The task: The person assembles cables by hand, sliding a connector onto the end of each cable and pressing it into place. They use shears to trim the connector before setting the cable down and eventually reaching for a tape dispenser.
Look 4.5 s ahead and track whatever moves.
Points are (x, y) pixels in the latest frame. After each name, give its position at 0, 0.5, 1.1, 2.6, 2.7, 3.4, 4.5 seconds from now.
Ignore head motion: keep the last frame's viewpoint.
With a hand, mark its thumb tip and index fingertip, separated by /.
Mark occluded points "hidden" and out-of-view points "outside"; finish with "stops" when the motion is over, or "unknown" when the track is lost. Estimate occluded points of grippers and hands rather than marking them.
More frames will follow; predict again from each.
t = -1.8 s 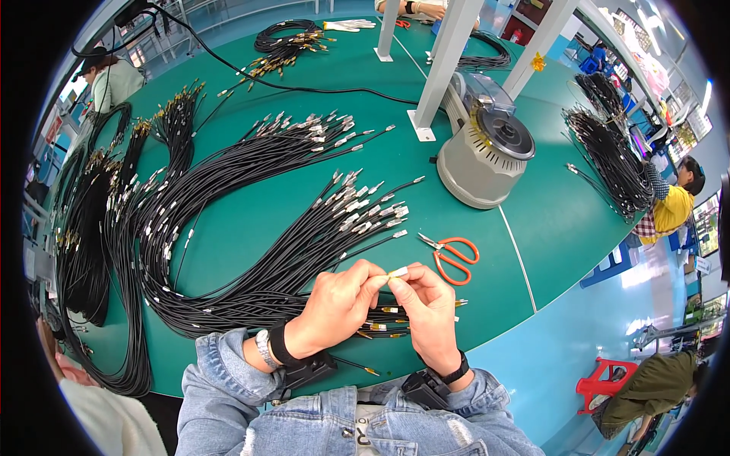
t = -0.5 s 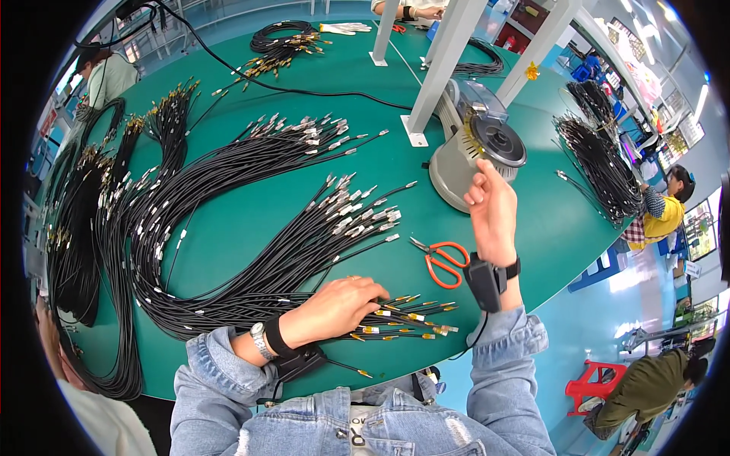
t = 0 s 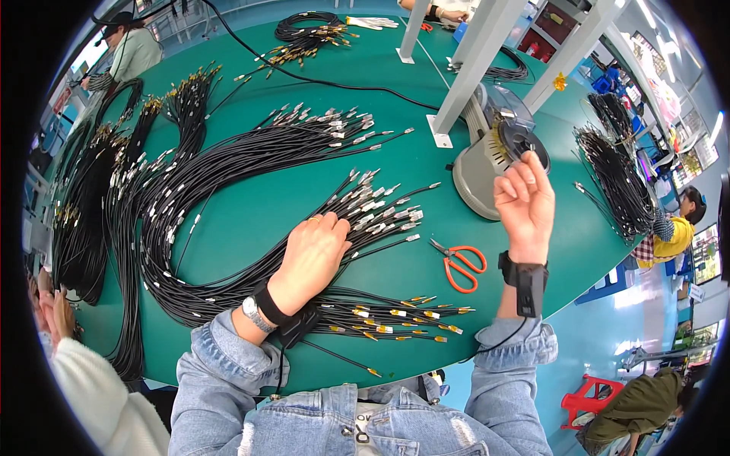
black cable with white connector: hidden (372, 250) (377, 279) (382, 282) (382, 282) (377, 282) (369, 281)
piece of yellow tape: (528, 153) (436, 271) (386, 283) (387, 285) (387, 285) (383, 280) (376, 280)
left hand: (346, 244)/(344, 235) (363, 256)/(357, 251) (371, 284)/(368, 279) (365, 293)/(380, 279) (366, 293)/(381, 277) (371, 287)/(370, 281) (364, 286)/(362, 285)
right hand: (530, 159)/(524, 158) (442, 276)/(437, 274) (386, 290)/(385, 293) (389, 287)/(385, 291) (390, 287)/(385, 291) (387, 286)/(379, 284) (381, 292)/(378, 278)

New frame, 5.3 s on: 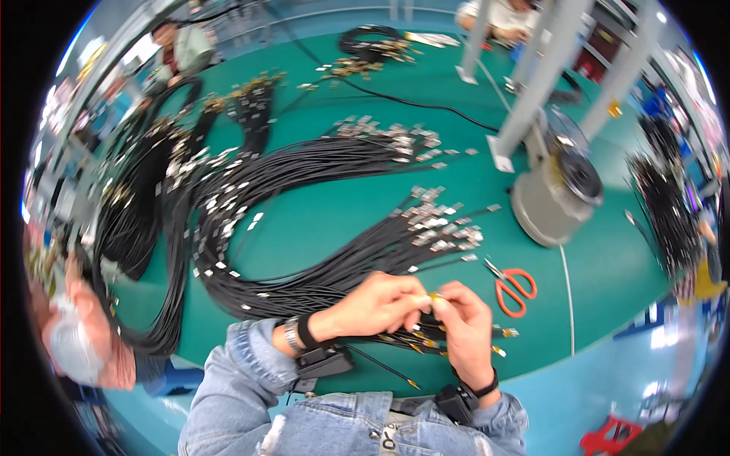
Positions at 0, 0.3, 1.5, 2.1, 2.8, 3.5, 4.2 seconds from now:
black cable with white connector: (428, 298) (436, 299) (437, 304) (434, 316) hidden hidden hidden
black cable with white connector: hidden hidden hidden hidden (406, 270) (465, 287) (461, 300)
piece of yellow tape: hidden hidden hidden (556, 185) (559, 207) (474, 308) (469, 311)
left hand: (422, 295)/(421, 307) (434, 302)/(430, 317) (435, 304)/(428, 322) (419, 316)/(421, 303) (396, 273)/(391, 267) (456, 292)/(459, 285) (454, 303)/(456, 298)
right hand: (432, 305)/(431, 303) (443, 303)/(445, 299) (442, 302)/(439, 298) (566, 191)/(556, 188) (565, 209)/(556, 217) (473, 313)/(470, 317) (468, 312)/(467, 320)

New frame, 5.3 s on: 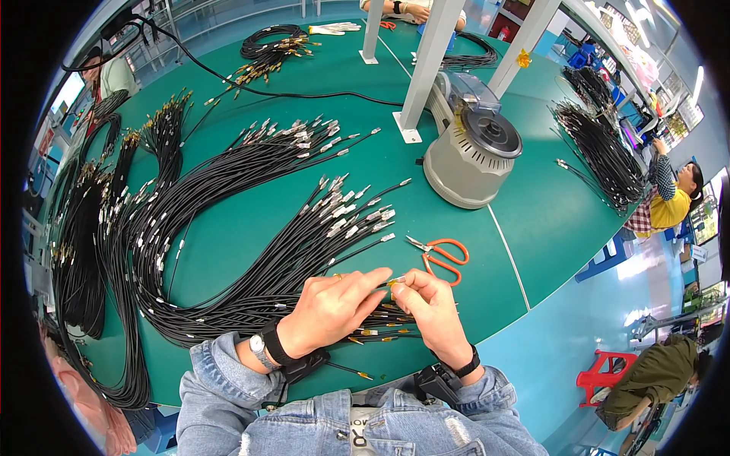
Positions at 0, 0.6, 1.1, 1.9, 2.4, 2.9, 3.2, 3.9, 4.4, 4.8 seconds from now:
black cable with white connector: (387, 283) (383, 273) (374, 277) (374, 286) (369, 291) (376, 279) (384, 280) (389, 298) (375, 288) (375, 288)
piece of yellow tape: (396, 286) (388, 282) (386, 277) (383, 285) (371, 289) (376, 278) (383, 286) (394, 298) (395, 288) (395, 288)
piece of yellow tape: hidden hidden hidden hidden hidden hidden hidden (461, 127) (466, 133) (440, 246)
left hand: (373, 291)/(382, 281) (364, 285)/(381, 267) (370, 283)/(368, 277) (369, 289)/(369, 297) (367, 287)/(365, 310) (375, 282)/(373, 299) (378, 287)/(376, 293) (385, 314)/(386, 295) (331, 261)/(326, 254) (340, 261)/(339, 254)
right hand: (393, 288)/(394, 296) (396, 292)/(386, 286) (387, 288)/(384, 288) (383, 291)/(384, 288) (375, 291)/(374, 282) (387, 279)/(380, 270) (389, 278)/(384, 268) (467, 130)/(457, 132) (470, 135)/(462, 136) (447, 250)/(440, 255)

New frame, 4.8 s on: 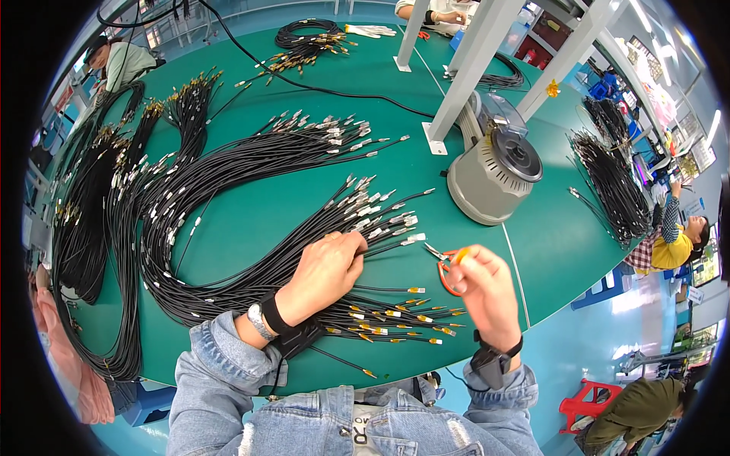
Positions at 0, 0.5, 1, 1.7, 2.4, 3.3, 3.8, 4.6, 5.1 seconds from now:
orange-handled shears: (446, 262) (446, 262) (446, 262) (446, 262) (446, 262) (446, 262) (447, 262) (424, 326) (413, 334)
black cable with white connector: (370, 251) (410, 278) (408, 285) (409, 287) (405, 290) (399, 287) (383, 298) (372, 303) (372, 306)
piece of yellow tape: (461, 255) (414, 296) (415, 293) (416, 291) hidden (413, 292) (395, 301) hidden hidden
left hand: (359, 258)/(359, 252) (398, 281)/(405, 273) (398, 290)/(406, 279) unknown
right hand: (467, 260)/(459, 263) (417, 298)/(412, 300) (416, 295)/(411, 299) (416, 295)/(415, 304) (417, 298)/(412, 304) (433, 297)/(428, 290) (455, 269)/(452, 248) (417, 347)/(415, 306) (415, 340)/(404, 313)

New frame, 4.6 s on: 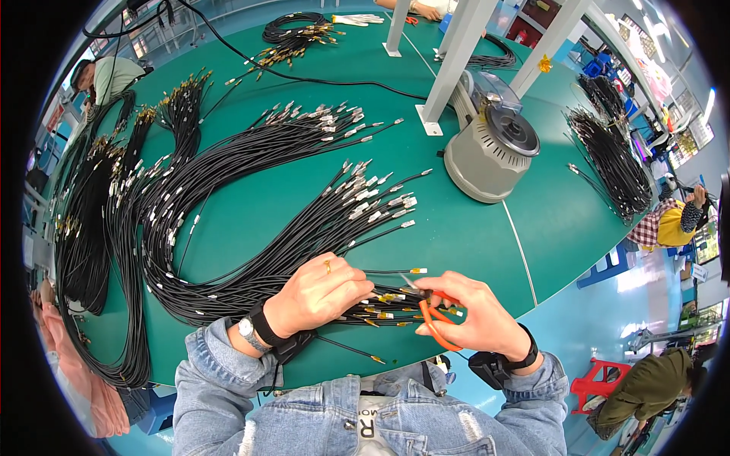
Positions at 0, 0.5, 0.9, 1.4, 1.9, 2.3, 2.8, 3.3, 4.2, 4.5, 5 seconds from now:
orange-handled shears: (430, 308) (419, 317) (424, 315) (462, 235) stops
black cable with white connector: (375, 287) (376, 291) (377, 290) (393, 263) (389, 247) (390, 253) (393, 258) (394, 266) (394, 281) (427, 258) (390, 259)
piece of yellow tape: hidden hidden hidden (405, 265) (404, 246) (405, 252) (406, 256) (407, 260) (399, 278) (406, 272) (414, 264)
left hand: (365, 293)/(366, 286) (373, 298)/(366, 291) (375, 296)/(366, 293) (379, 268)/(386, 262) (387, 253)/(384, 248) (391, 257)/(385, 255) (393, 262)/(386, 264) (393, 264)/(392, 279) (396, 274)/(392, 299) (410, 268)/(405, 258) (323, 317)/(318, 274)
right hand: (424, 330)/(419, 288) (422, 323)/(409, 296) (425, 317)/(413, 292) (468, 241)/(469, 225) (402, 262)/(405, 253) (403, 267)/(404, 262) (404, 268)/(406, 266) (407, 268)/(407, 266) (404, 280)/(402, 278) (445, 244)/(438, 240) (428, 282)/(426, 266)

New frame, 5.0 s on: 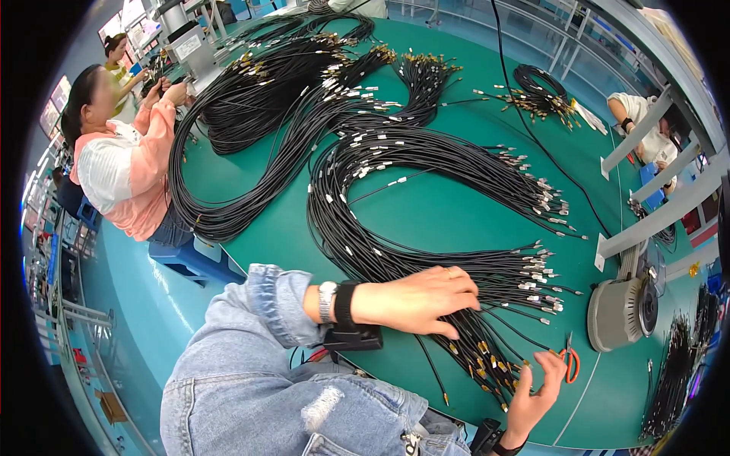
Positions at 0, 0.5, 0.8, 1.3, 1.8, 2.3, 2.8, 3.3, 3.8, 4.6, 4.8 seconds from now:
bunch of black cables with yellow-taped ends: (459, 334) (433, 307) (435, 308) (444, 303) (443, 310) (470, 330) (464, 328) (471, 346) (443, 353) (454, 354) (454, 354)
left hand: (449, 338)/(476, 306) (383, 298)/(414, 270) (367, 273)/(380, 255) (400, 220)/(400, 208) (374, 282)/(399, 254) (430, 318)/(465, 298) (447, 314)/(460, 294) (448, 355)/(469, 334) (427, 361)/(440, 343) (465, 336)/(476, 324) (476, 342)/(487, 329)
right hand: (530, 370)/(540, 358) (507, 371)/(515, 362) (501, 372)/(511, 361) (520, 360)/(522, 360) (532, 377)/(536, 374) (539, 379)/(545, 372) (519, 389)/(524, 384) (531, 381)/(537, 375) (564, 359)/(566, 352) (641, 303)/(636, 300) (632, 292)/(625, 288)

